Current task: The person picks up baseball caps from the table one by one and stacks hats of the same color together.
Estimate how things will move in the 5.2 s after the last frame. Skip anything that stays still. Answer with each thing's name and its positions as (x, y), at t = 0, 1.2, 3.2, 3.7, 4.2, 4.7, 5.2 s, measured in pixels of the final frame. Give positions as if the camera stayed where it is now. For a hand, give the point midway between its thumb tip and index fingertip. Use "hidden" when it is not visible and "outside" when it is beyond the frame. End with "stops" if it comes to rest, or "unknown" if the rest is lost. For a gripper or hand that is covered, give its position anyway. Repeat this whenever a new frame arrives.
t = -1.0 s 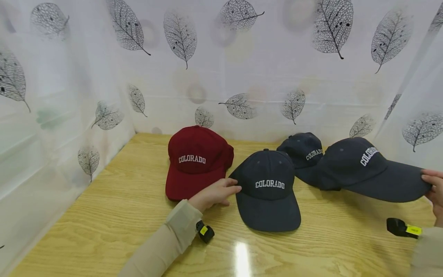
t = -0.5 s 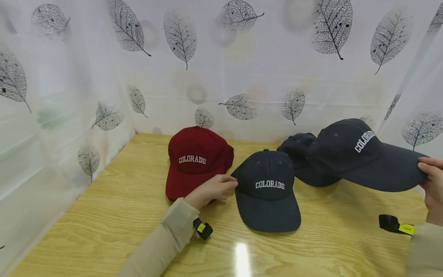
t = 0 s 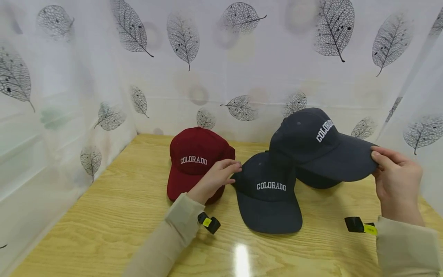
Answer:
navy Colorado baseball cap: (318, 146) (270, 149) (275, 187) (270, 187) stops
left hand: (241, 165) (252, 158) (252, 172) (246, 170) (238, 168) (238, 179) (240, 184)
right hand: (368, 147) (311, 158) (306, 163) (305, 165) (300, 166) (297, 171) (297, 177)

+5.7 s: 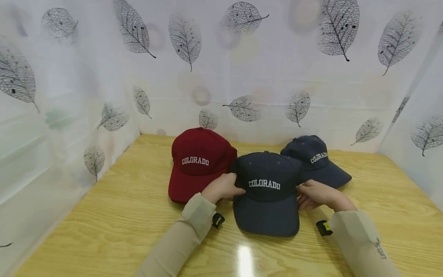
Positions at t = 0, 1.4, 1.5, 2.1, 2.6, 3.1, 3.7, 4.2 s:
left hand: (242, 189) (280, 236) (281, 236) (278, 233) (254, 160) (252, 157) (244, 153) (244, 162)
right hand: (297, 193) (300, 182) (301, 184) (294, 200) (272, 213) (271, 219) stops

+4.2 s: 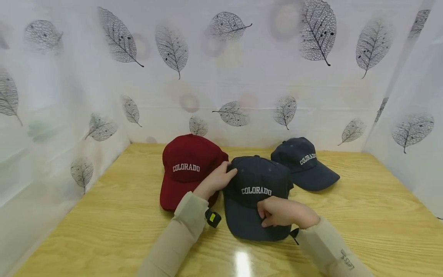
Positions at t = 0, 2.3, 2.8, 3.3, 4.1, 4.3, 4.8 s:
navy Colorado baseball cap: (302, 163) hidden (303, 162) (309, 143) (273, 127) (263, 128) (246, 138)
left hand: (234, 166) (233, 193) (233, 193) (233, 193) (227, 157) (230, 156) (227, 163)

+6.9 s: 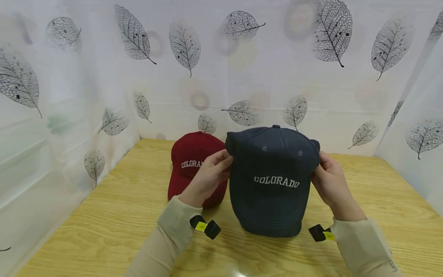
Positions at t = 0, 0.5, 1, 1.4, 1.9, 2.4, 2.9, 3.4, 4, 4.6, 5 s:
navy Colorado baseball cap: (272, 180) (271, 183) (273, 183) (273, 186) (269, 190) (268, 191) (269, 193) (268, 194) (269, 196) (270, 192) (269, 190)
left hand: (235, 159) (236, 160) (236, 162) (238, 169) (232, 174) (235, 178) (238, 177) (240, 186) (259, 179) (262, 182) (257, 180)

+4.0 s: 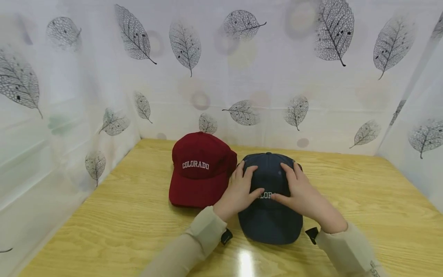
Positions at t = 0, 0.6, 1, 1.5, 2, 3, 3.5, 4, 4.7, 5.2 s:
navy Colorado baseball cap: (270, 196) (271, 192) (271, 190) (271, 191) (273, 190) (270, 193) (272, 192) (273, 192) (287, 183) (288, 181)
left hand: (260, 179) (263, 182) (258, 180) (243, 193) (248, 190) (282, 225) (281, 227) (245, 191) (260, 186) (249, 179)
right hand: (278, 178) (274, 182) (279, 180) (304, 196) (296, 200) (268, 150) unknown

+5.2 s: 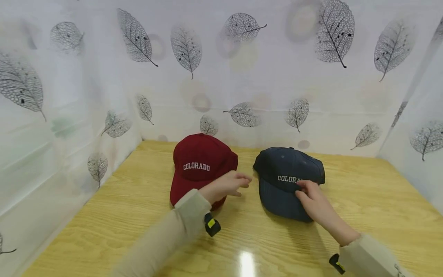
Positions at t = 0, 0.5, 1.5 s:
red Colorado baseball caps: (201, 168) (201, 168) (213, 171)
left hand: (249, 181) (168, 160) (193, 168)
right hand: (297, 187) (244, 189) (232, 184)

